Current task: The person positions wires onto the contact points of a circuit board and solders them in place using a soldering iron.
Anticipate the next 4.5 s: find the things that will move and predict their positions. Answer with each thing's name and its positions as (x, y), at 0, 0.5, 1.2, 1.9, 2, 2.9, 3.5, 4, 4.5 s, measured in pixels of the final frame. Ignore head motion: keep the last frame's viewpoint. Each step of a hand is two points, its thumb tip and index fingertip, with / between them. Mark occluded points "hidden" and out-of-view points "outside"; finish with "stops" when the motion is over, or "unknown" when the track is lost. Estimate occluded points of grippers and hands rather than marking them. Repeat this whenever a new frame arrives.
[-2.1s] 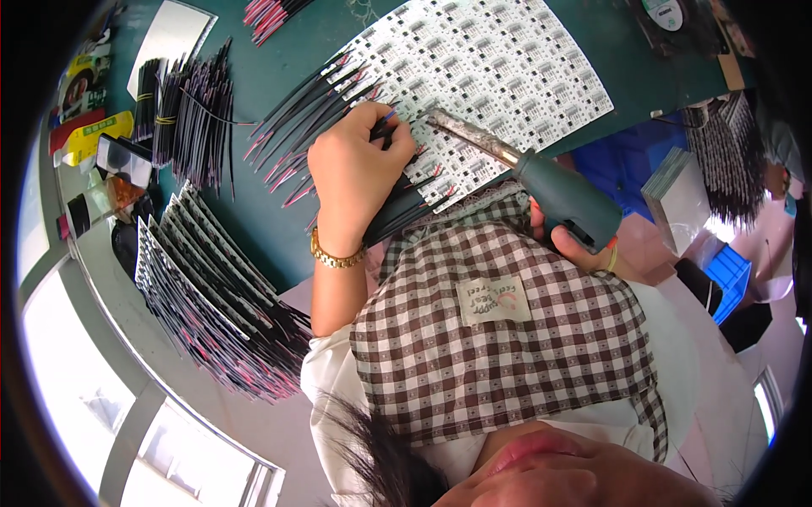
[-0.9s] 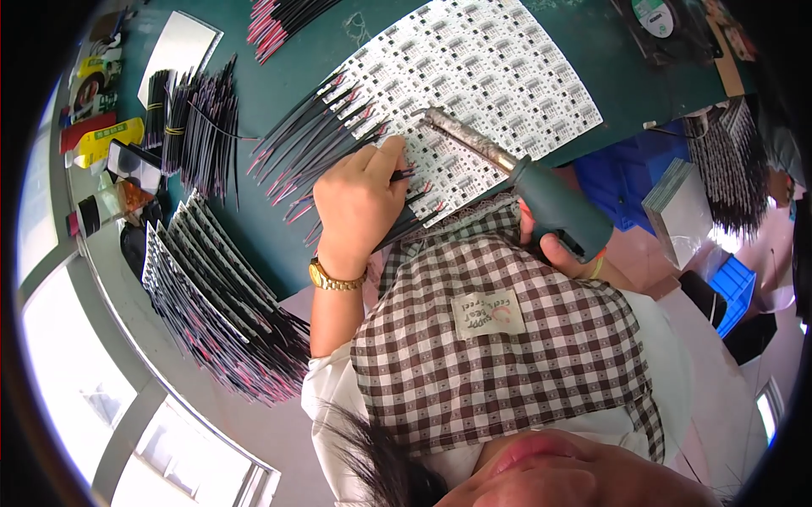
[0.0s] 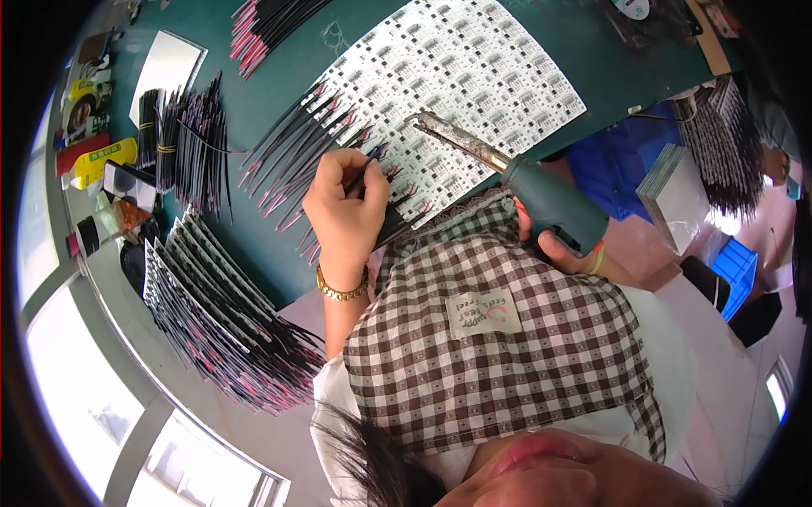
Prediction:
dark green soldering gun: (543, 194) (546, 204) (543, 208) (540, 208) (542, 208) (559, 205) (544, 217) (544, 222) (554, 218)
small bunch of black wires: (359, 177) (375, 172) (380, 174) (377, 173) (379, 172) (368, 205) (390, 192) (390, 192) (387, 185)
left hand: (373, 163)/(362, 162) (390, 165)/(383, 162) (394, 168)/(385, 165) (393, 168)/(385, 162) (393, 167)/(387, 161) (383, 195)/(368, 173) (404, 179)/(395, 179) stops
right hand: (532, 242)/(516, 205) (542, 253)/(524, 217) (538, 253)/(527, 230) (540, 251)/(536, 239) (542, 253)/(529, 235) (549, 256)/(531, 213) (548, 263)/(535, 242) (539, 259)/(533, 237) (552, 264)/(537, 231)

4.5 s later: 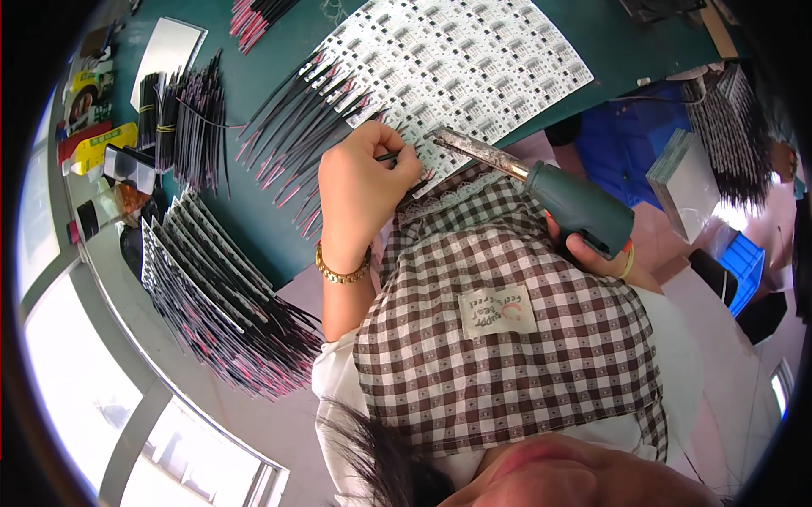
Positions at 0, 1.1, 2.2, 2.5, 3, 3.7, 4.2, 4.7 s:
dark green soldering gun: (566, 198) (578, 154) (578, 187) (573, 201) (570, 200) (574, 206) (566, 205) (588, 186)
small bunch of black wires: (388, 157) (361, 141) (405, 175) (415, 174) (412, 171) (408, 167) (408, 175) hidden
left hand: (407, 152)/(397, 151) (348, 128)/(330, 131) (423, 164)/(410, 167) (429, 161)/(418, 166) (423, 161)/(413, 163) (424, 164)/(412, 164) (424, 166)/(413, 167) (434, 170)/(421, 156)
right hand: (563, 247)/(548, 210) (580, 206)/(553, 172) (575, 234)/(554, 196) (586, 240)/(563, 216) (568, 244)/(556, 222) (571, 254)/(564, 226) (565, 250)/(558, 209) (586, 228)/(566, 189)

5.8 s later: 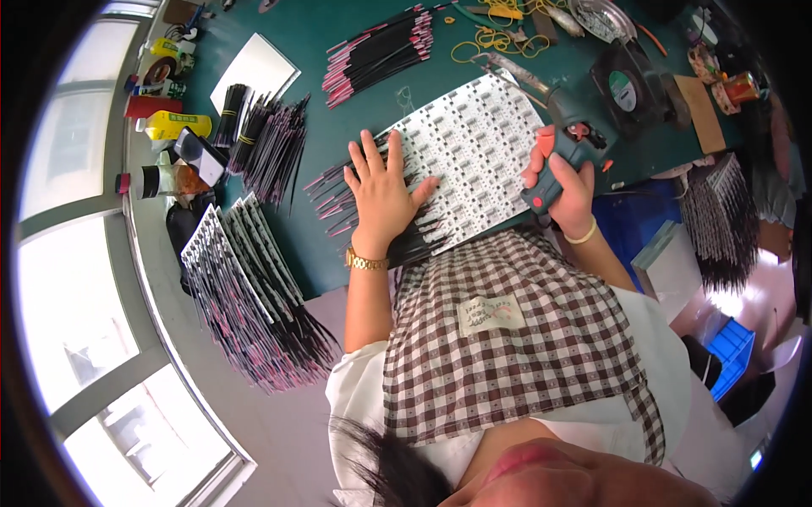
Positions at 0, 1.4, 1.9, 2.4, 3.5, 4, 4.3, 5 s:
dark green soldering gun: (571, 123) (576, 162) (566, 171) (573, 173) (505, 207) (512, 207) stops
white circuit board panel: (466, 161) (442, 189) stops
left hand: (435, 181)/(392, 136) outside outside (316, 78)/(315, 77) (385, 160)/(374, 163) stops
right hand: (552, 156)/(541, 135) (547, 180)/(546, 157) (537, 185)/(538, 163) (542, 187)/(545, 159) (488, 252)/(480, 227) (485, 250)/(481, 242) (486, 254)/(484, 250) (491, 257)/(483, 242)

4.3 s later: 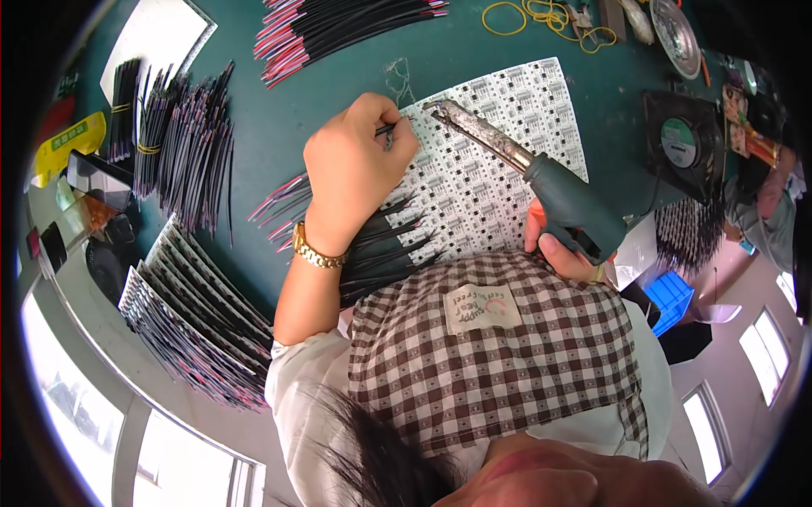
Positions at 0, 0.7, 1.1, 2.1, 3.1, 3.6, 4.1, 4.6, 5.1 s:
dark green soldering gun: (562, 194) (563, 194) (565, 196) (580, 175) (583, 165) (583, 165) (582, 179) (561, 194) (527, 208)
bunch of red-tipped black wires: hidden hidden hidden hidden (220, 120) (192, 99) (370, 160) (367, 145) (387, 143)
left hand: (400, 124)/(392, 125) (402, 123)/(395, 127) (404, 126)/(396, 126) (390, 89)/(388, 75) (163, 100)/(152, 94) (199, 83)/(206, 74) (389, 164)/(382, 145) (392, 144)/(382, 139) (399, 147)/(387, 139)
right hand: (532, 242)/(528, 237) (537, 244)/(525, 227) (542, 246)/(530, 225) (560, 226)/(545, 187) (560, 191)/(552, 162) (559, 192)/(553, 162) (563, 217)/(547, 182) (539, 238)/(528, 206) (510, 254)/(504, 231)

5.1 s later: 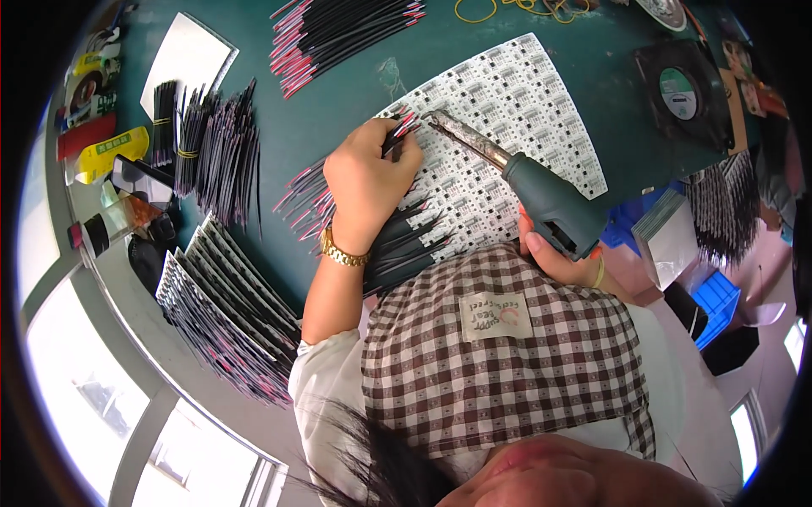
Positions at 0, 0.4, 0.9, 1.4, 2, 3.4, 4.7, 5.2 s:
dark green soldering gun: (542, 193) (538, 192) (583, 184) (544, 183) (568, 187) (558, 190) (551, 202) (557, 190)
bunch of red-tipped black wires: (395, 136) (395, 138) (391, 136) (395, 135) (398, 133) (398, 137) (399, 134) (373, 119)
left hand: (406, 139)/(394, 132) (407, 138)/(395, 135) (407, 139)/(397, 133) (408, 138)/(400, 129) (411, 137)/(400, 126) (411, 138)/(402, 128) (412, 142)/(406, 125) (380, 122)/(375, 114)
right hand: (527, 242)/(519, 218) (523, 247)/(521, 233) (553, 230)/(545, 190) (526, 235)/(520, 228) (541, 235)/(529, 201) (535, 243)/(527, 229) (534, 248)/(532, 240) (540, 233)/(528, 199)

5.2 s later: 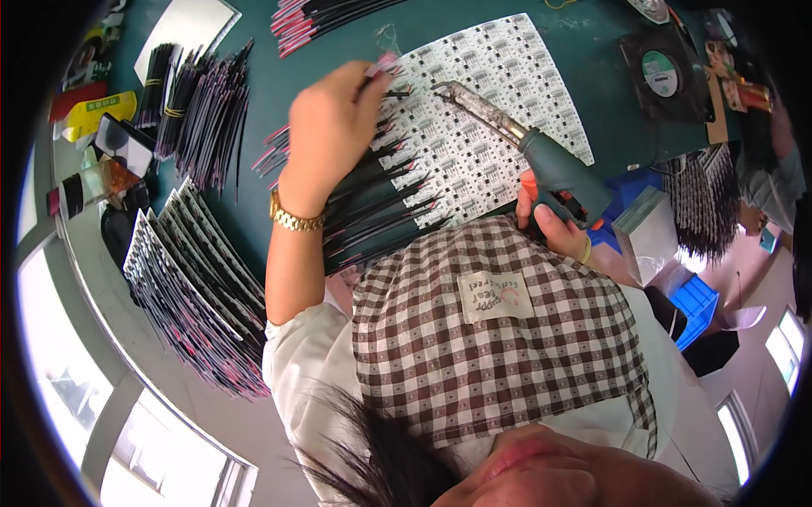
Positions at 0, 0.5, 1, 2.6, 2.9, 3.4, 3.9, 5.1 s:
dark green soldering gun: (554, 167) (568, 167) (560, 166) (538, 189) (533, 185) (566, 182) (548, 187) (554, 192)
bunch of red-tipped black wires: (370, 79) (381, 96) (379, 104) (380, 119) (383, 120) (390, 115) (382, 105) (386, 111)
left hand: (378, 82)/(373, 74) (379, 110)/(370, 92) (389, 107)/(379, 97) (397, 120)/(388, 112) (398, 117)/(389, 109) (404, 114)/(394, 109) (403, 113)/(393, 114) (405, 118)/(393, 117)
right hand: (535, 210)/(524, 175) (544, 213)/(528, 173) (535, 213)/(522, 183) (522, 233)/(518, 219) (520, 238)/(509, 212) (537, 230)/(527, 197) (541, 236)/(528, 205) (543, 241)/(532, 215)

